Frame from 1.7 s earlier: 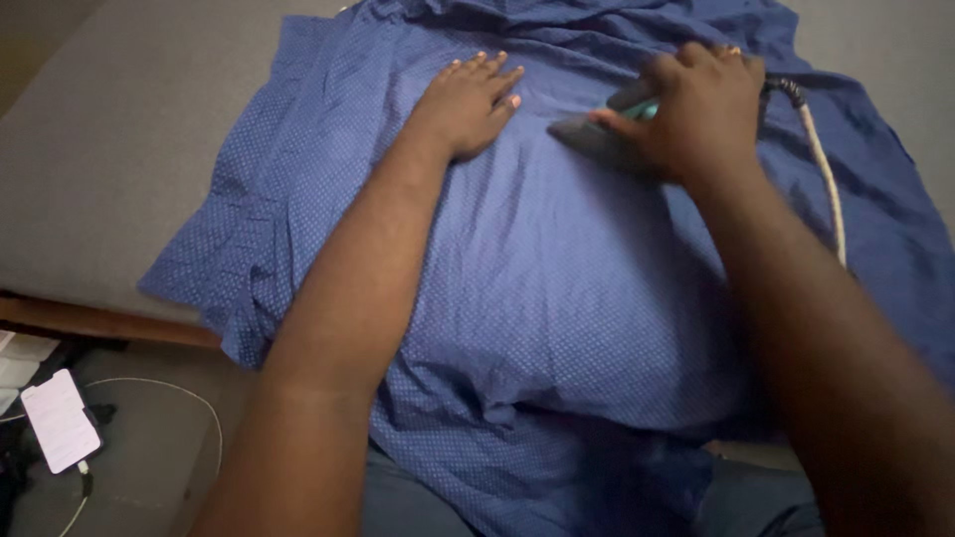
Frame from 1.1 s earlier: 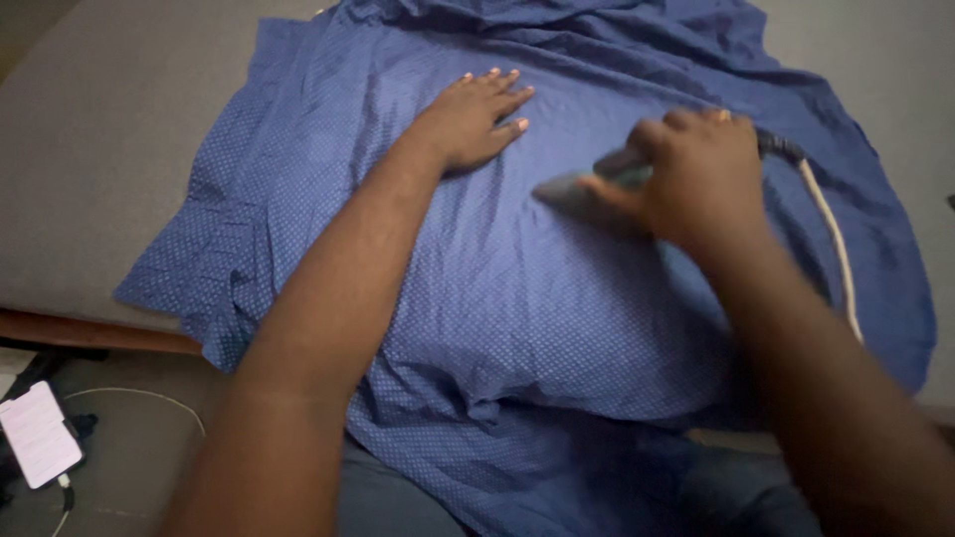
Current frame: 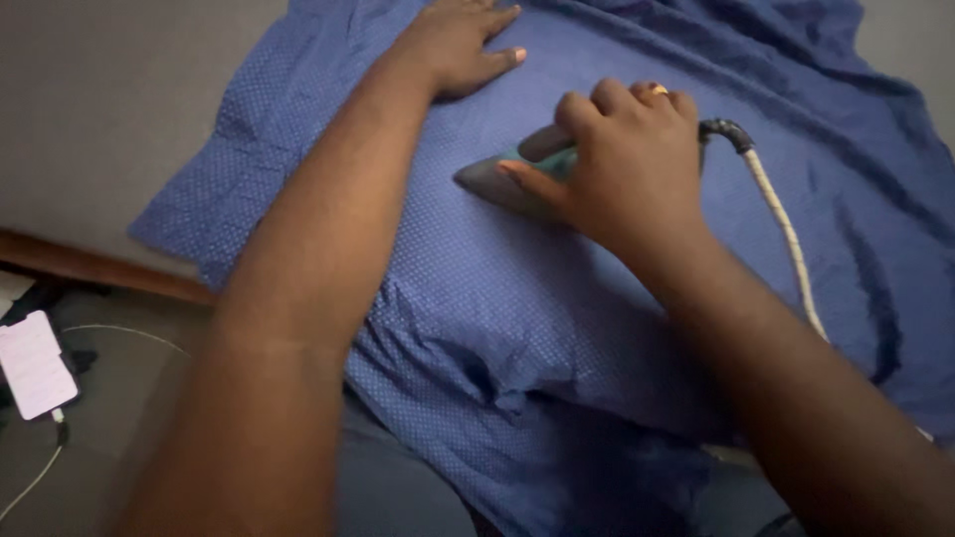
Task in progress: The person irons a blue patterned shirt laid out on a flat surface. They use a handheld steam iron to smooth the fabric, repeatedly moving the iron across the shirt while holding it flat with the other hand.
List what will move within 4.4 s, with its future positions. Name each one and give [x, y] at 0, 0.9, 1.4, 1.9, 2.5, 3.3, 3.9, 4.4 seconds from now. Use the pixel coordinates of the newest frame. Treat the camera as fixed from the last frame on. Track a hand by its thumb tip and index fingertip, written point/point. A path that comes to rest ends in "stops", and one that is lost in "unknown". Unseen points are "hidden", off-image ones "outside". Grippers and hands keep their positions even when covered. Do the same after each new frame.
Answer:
teal and gray steam iron: [579, 176] [767, 260] [679, 137] [694, 181] [714, 245] [640, 153] [622, 29] [665, 227]
left hand: [517, 59]/[511, 11] [503, 46]/[498, 5] [507, 36]/outside [547, 79]/[553, 32] [528, 57]/[529, 10] [519, 45]/[516, 9] [525, 8]/[533, 5] [530, 66]/[520, 17]
right hand: [510, 171]/[572, 132] [694, 259]/[779, 228] [608, 128]/[675, 83] unknown

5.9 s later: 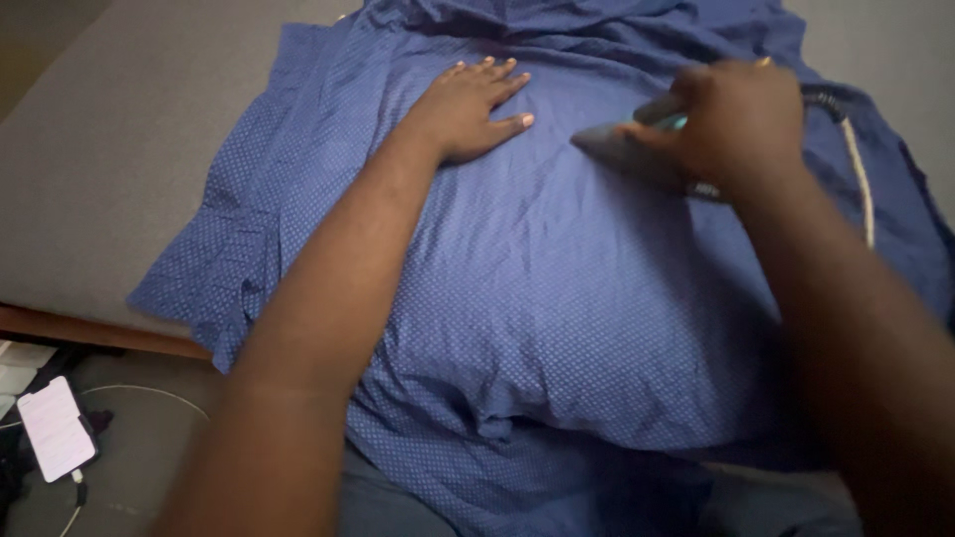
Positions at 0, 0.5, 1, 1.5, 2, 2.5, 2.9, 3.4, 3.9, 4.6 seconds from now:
teal and gray steam iron: [683, 145] [707, 308] [642, 240] [557, 116] [556, 138] [653, 313] [666, 199] [675, 115] [690, 267] [619, 151]
left hand: [528, 125]/[524, 74] [525, 117]/[520, 71] [516, 93]/[517, 62] [470, 9]/[483, 18] [475, 58]/[480, 63] [497, 111]/[480, 55] [496, 100]/[487, 54] [501, 116]/[492, 73] [498, 118]/[490, 72] [510, 120]/[508, 81]
right hand: [624, 140]/[675, 111] [640, 314]/[702, 279] [583, 253]/[635, 206] [503, 126]/[547, 80] [503, 148]/[545, 103] [590, 313]/[651, 277] [603, 192]/[665, 164] [619, 106]/[675, 77] [630, 266]/[686, 233] [562, 149]/[605, 121]

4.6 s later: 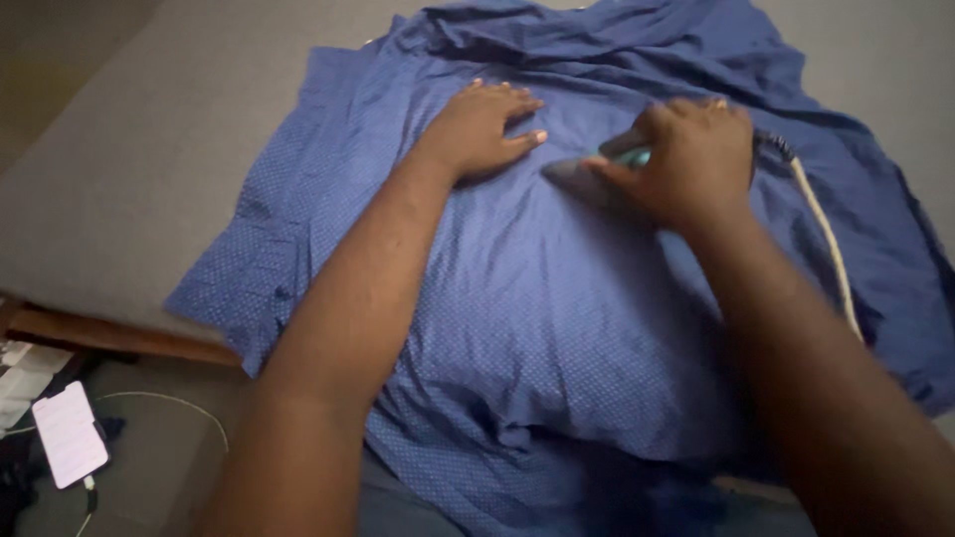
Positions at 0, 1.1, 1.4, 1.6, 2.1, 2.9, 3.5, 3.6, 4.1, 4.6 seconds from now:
teal and gray steam iron: [648, 173] [672, 299] [669, 205] [668, 164] [697, 260] [691, 224] [680, 139] [683, 161] [700, 353] [666, 213]
right hand: [592, 170]/[634, 145] [612, 297]/[672, 266] [612, 203]/[659, 178] [615, 159]/[672, 130] [639, 257]/[691, 229] [627, 218]/[679, 193] [620, 131]/[663, 108] [623, 153]/[669, 130] [634, 347]/[699, 324] [601, 205]/[653, 183]

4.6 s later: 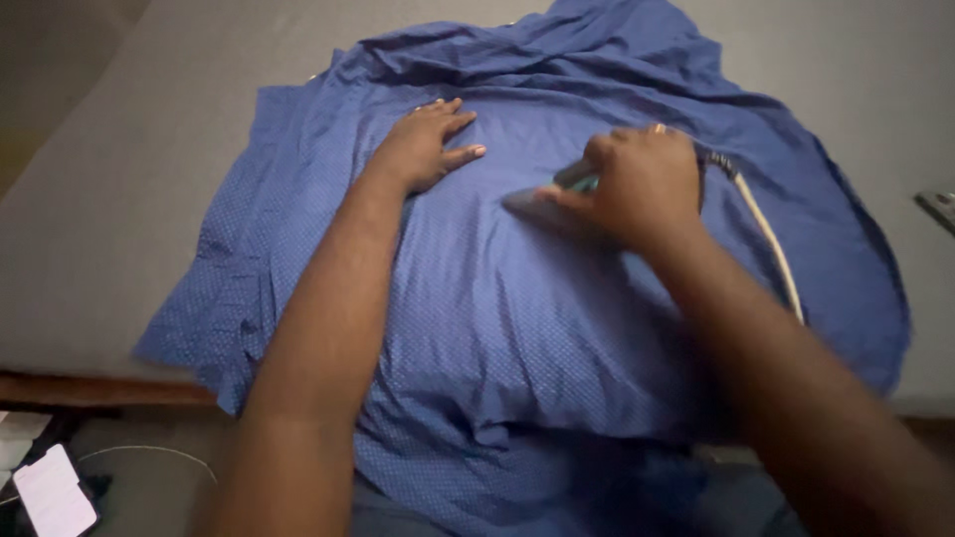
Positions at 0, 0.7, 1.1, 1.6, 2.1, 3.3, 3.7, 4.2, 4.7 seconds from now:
teal and gray steam iron: [603, 200] [593, 149] [647, 303] [655, 233] [654, 133] [677, 172] [597, 129] [602, 169] [630, 253]
left hand: [480, 153]/[471, 114] [483, 152]/[485, 117] [479, 145]/[477, 110] [481, 147]/[475, 110] [485, 155]/[470, 108] [551, 109]/[562, 89] [549, 70]/[558, 66] [547, 109]/[552, 83] [544, 114]/[549, 89]
right hand: [543, 199]/[588, 174] [540, 148]/[581, 122] [587, 302]/[639, 270] [595, 233]/[645, 204] [599, 129]/[638, 102] [617, 171]/[673, 137] [549, 121]/[579, 92] [548, 179]/[586, 135] [576, 276]/[622, 232]

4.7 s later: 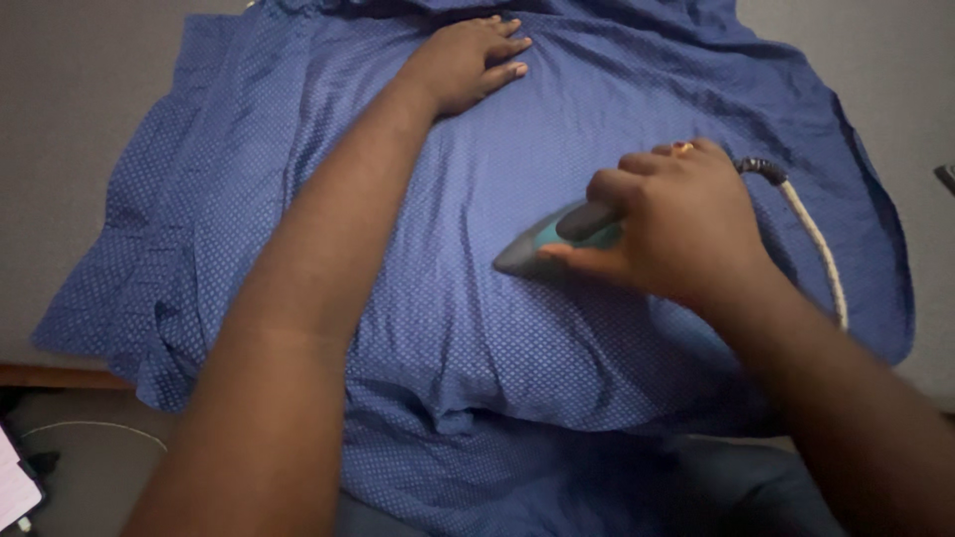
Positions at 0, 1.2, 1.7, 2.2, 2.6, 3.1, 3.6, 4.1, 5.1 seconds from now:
teal and gray steam iron: [612, 236] [531, 86] [533, 126] [589, 289] [708, 290] [564, 65] [562, 86] [500, 145] [541, 120]
left hand: [520, 74]/[526, 45] [431, 62]/[440, 44] [444, 72]/[450, 36] [440, 74]/[444, 43] [443, 76]/[446, 47] [430, 70]/[442, 40] stops
right hand: [551, 261]/[603, 212] [468, 82]/[505, 46] [468, 128]/[521, 90] [520, 313]/[587, 267] [646, 288]/[717, 228] [504, 59]/[564, 27] [509, 81]/[560, 36] [457, 152]/[483, 96] [504, 132]/[533, 78]

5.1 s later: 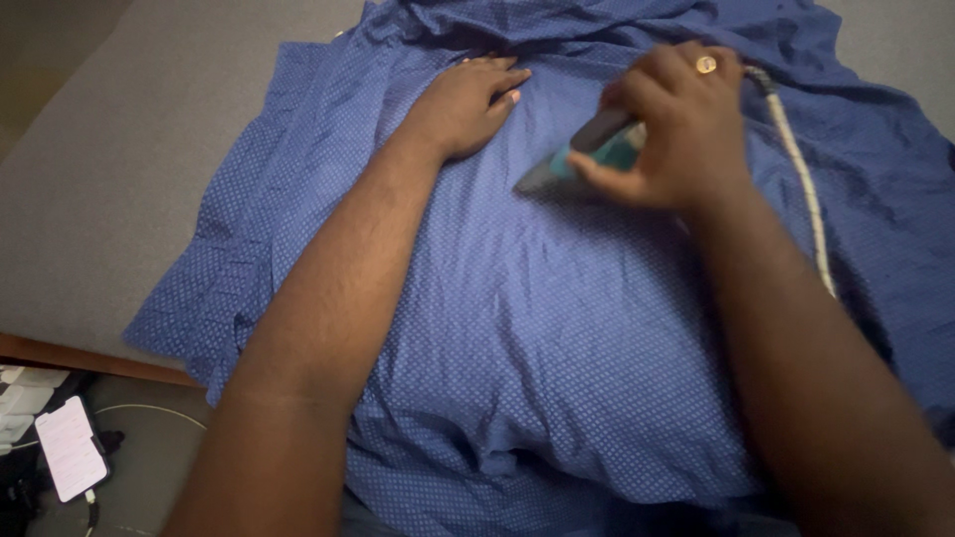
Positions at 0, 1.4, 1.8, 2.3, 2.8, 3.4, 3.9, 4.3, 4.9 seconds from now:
teal and gray steam iron: [627, 152] [600, 175] [655, 130] [632, 161] [619, 141] [616, 187] [651, 126] [634, 176] [627, 140]
left hand: [514, 98]/[527, 71] [518, 98]/[525, 69] [517, 100]/[525, 71] [513, 97]/[527, 71] [512, 98]/[520, 71] [532, 123]/[535, 75] [530, 117]/[533, 75] stops
right hand: [587, 162]/[622, 110] [554, 177]/[593, 128] [612, 137]/[658, 88] [586, 175]/[629, 119] [567, 151]/[605, 103] [583, 161]/[609, 152] [612, 109]/[657, 82] [627, 157]/[638, 131] [615, 128]/[633, 94]

